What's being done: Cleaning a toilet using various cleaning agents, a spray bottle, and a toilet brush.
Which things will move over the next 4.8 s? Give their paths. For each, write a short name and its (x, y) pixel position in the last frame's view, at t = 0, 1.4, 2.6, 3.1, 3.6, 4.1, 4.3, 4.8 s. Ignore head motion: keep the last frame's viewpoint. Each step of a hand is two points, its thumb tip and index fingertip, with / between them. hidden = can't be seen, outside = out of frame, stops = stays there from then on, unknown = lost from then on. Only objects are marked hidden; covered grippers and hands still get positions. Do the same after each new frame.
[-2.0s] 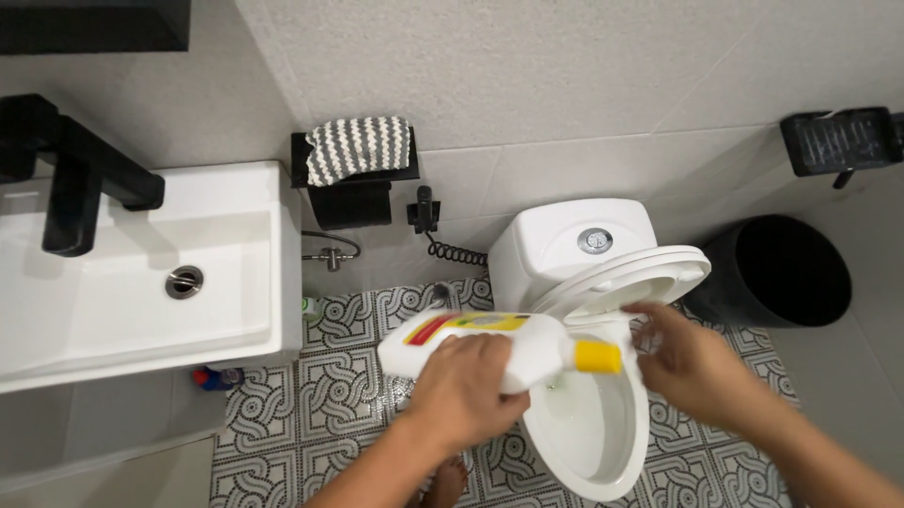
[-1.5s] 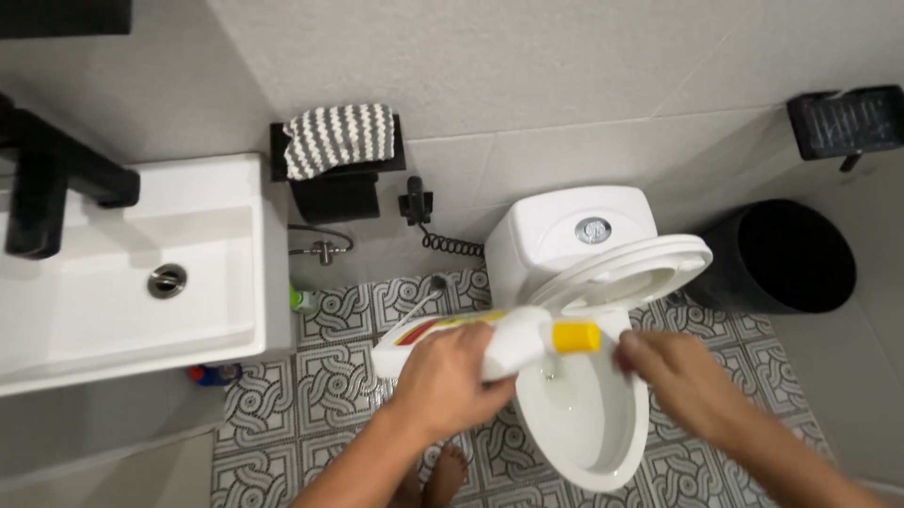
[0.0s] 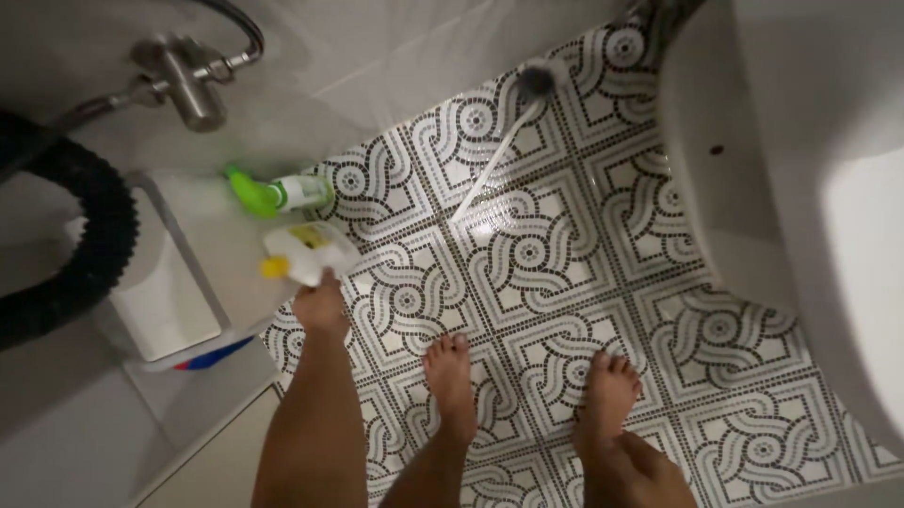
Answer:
white cleaner bottle with yellow cap: (311, 254) (274, 288) stops

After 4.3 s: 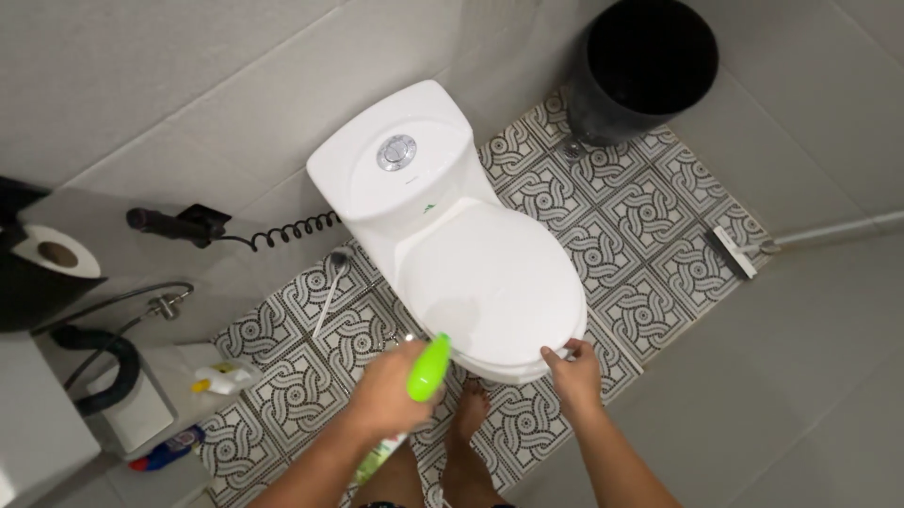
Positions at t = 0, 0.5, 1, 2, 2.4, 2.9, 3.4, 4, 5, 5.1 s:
spray bottle with green nozzle: (407, 402) (390, 355) (391, 363) (464, 388) (442, 440) (430, 366) (424, 409) (296, 413) (351, 409) (352, 408)
white toilet lid: (492, 288) (494, 283) (495, 281) (447, 203) (445, 199) (438, 205) (441, 193) (487, 220) (525, 277) (526, 279)
left hand: (434, 389)/(427, 366) (400, 355)/(391, 334) (413, 353)/(402, 331) (496, 362)/(480, 341) (470, 429)/(464, 407) (448, 356)/(441, 332) (453, 403)/(439, 378) (307, 382)/(297, 366) (375, 393)/(360, 386) (375, 394)/(360, 387)
right hand: (543, 348)/(563, 341) (550, 339)/(563, 335) (559, 337)/(568, 334) (482, 198)/(468, 187) (476, 195)/(463, 184) (469, 164)/(455, 157) (465, 174)/(459, 152) (499, 231)/(531, 221) (572, 351)/(570, 343) (570, 351)/(565, 340)

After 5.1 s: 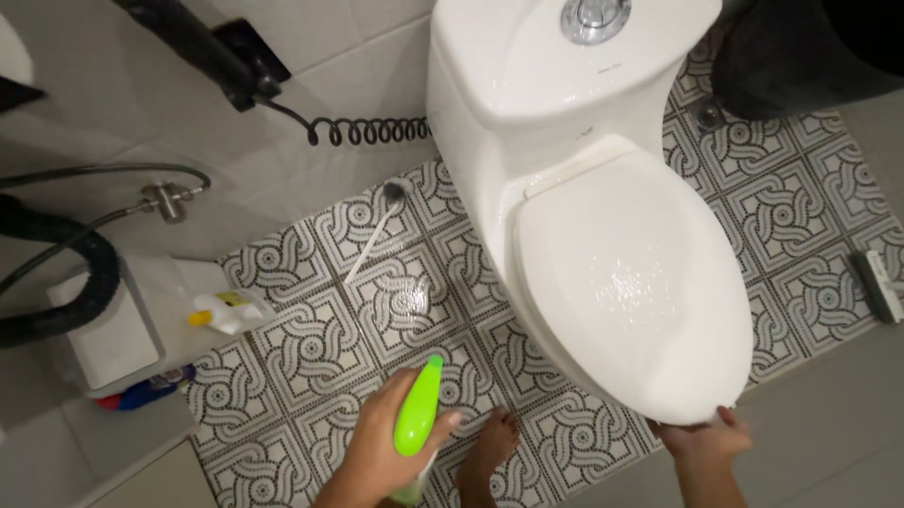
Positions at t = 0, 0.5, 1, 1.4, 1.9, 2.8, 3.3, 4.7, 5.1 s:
spray bottle with green nozzle: (415, 430) (429, 460) (605, 370) (674, 450) (526, 404) (376, 429) (364, 404) (580, 468) (745, 286)
white toilet lid: (633, 286) (735, 232) (676, 170) (623, 114) stops
white toilet seat: hidden (726, 257) (676, 183) (640, 129) stops
left hand: (459, 417)/(431, 397) (472, 462)/(451, 423) (655, 367)/(616, 340) (719, 469)/(687, 431) (579, 403)/(563, 377) (409, 416)/(396, 377) (380, 367)/(380, 360) (643, 507)/(645, 464) (767, 392)/(749, 382)
right hand: (718, 406)/(699, 384) outside/(896, 322) unknown

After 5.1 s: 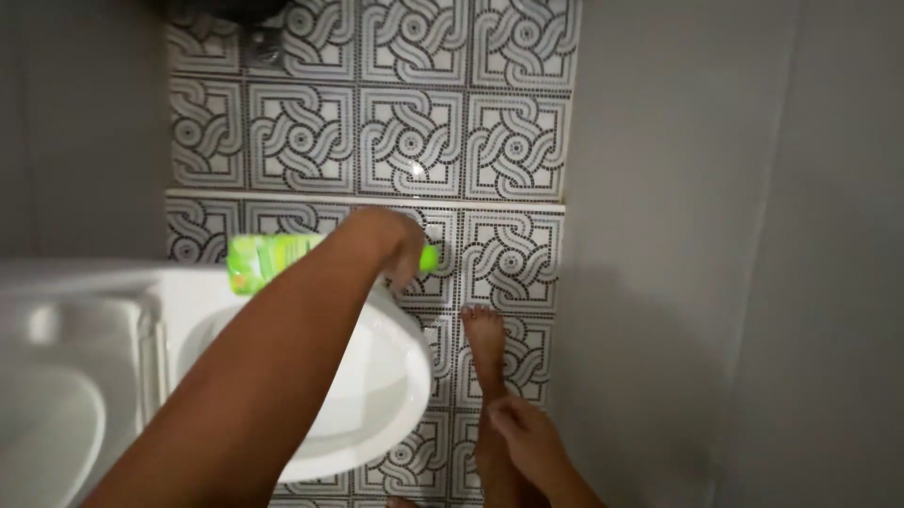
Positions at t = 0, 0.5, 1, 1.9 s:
spray bottle with green nozzle: (318, 262) (356, 222) (319, 221) (90, 247)
left hand: (429, 297)/(433, 280) (438, 257)/(428, 255) (364, 259)/(358, 251) (217, 238)/(201, 234)
right hand: (496, 412)/(491, 414) (534, 386)/(530, 399) (522, 290)/(515, 293) (457, 310)/(456, 316)

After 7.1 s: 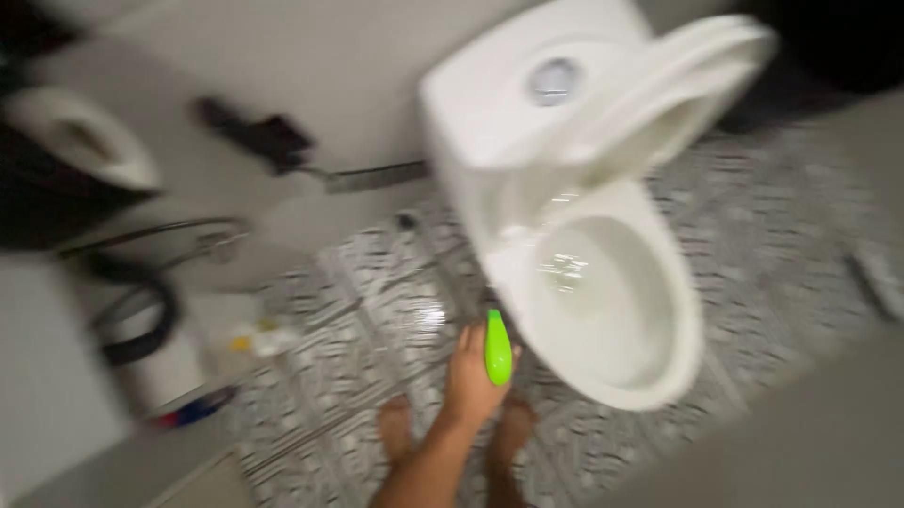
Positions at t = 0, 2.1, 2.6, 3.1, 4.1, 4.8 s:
spray bottle with green nozzle: (496, 353) (277, 297) stops
toilet brush with white handle: (403, 233) hidden (381, 365) (481, 126) (584, 68) (475, 65)
white toilet lid: (636, 106) (636, 106) (636, 106) (688, 177) (685, 282) (685, 282)
white toilet seat: (653, 124) (653, 124) (653, 124) (691, 193) hidden hidden
right hand: (552, 494)/(555, 487) (517, 412)/(520, 409) (738, 182)/(759, 152) (716, 188)/(767, 150) (711, 425)/(758, 417) (705, 360)/(740, 341)

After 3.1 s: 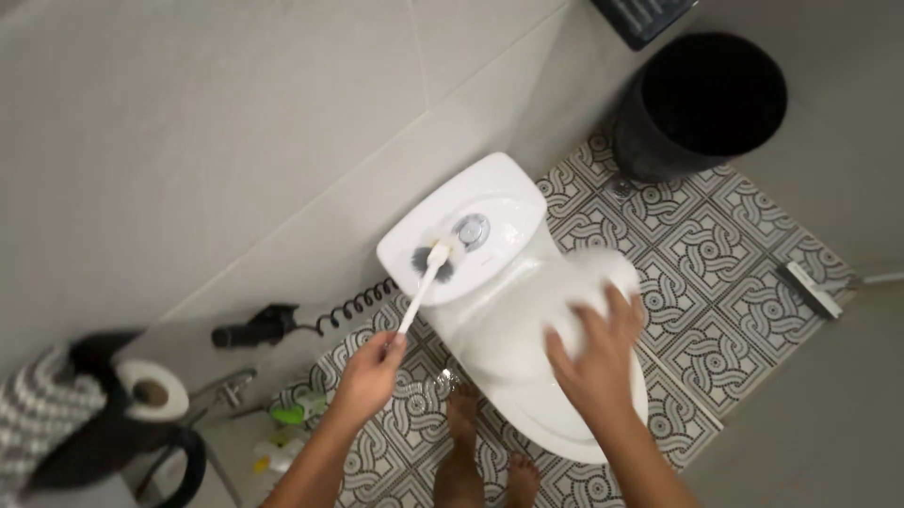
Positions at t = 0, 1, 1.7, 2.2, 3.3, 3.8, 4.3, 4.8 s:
toilet brush with white handle: (422, 289) (492, 213) (417, 223) (441, 229) (453, 205) (503, 201) (473, 218) (476, 237)
white toilet lid: (551, 313) (585, 363) stops
left hand: (399, 340)/(400, 344) (457, 236)/(444, 250) (430, 231)/(429, 234) (423, 255)/(421, 264) (433, 241)/(432, 254) (472, 238)/(474, 242) (463, 231)/(452, 253) (435, 263)/(431, 280)
right hand: (550, 338)/(573, 312) (639, 457)/(671, 445) (611, 416)/(632, 397) (505, 297)/(512, 253) (500, 310)/(507, 264) (490, 308)/(497, 263) (493, 314)/(498, 265) (491, 321)/(503, 278)

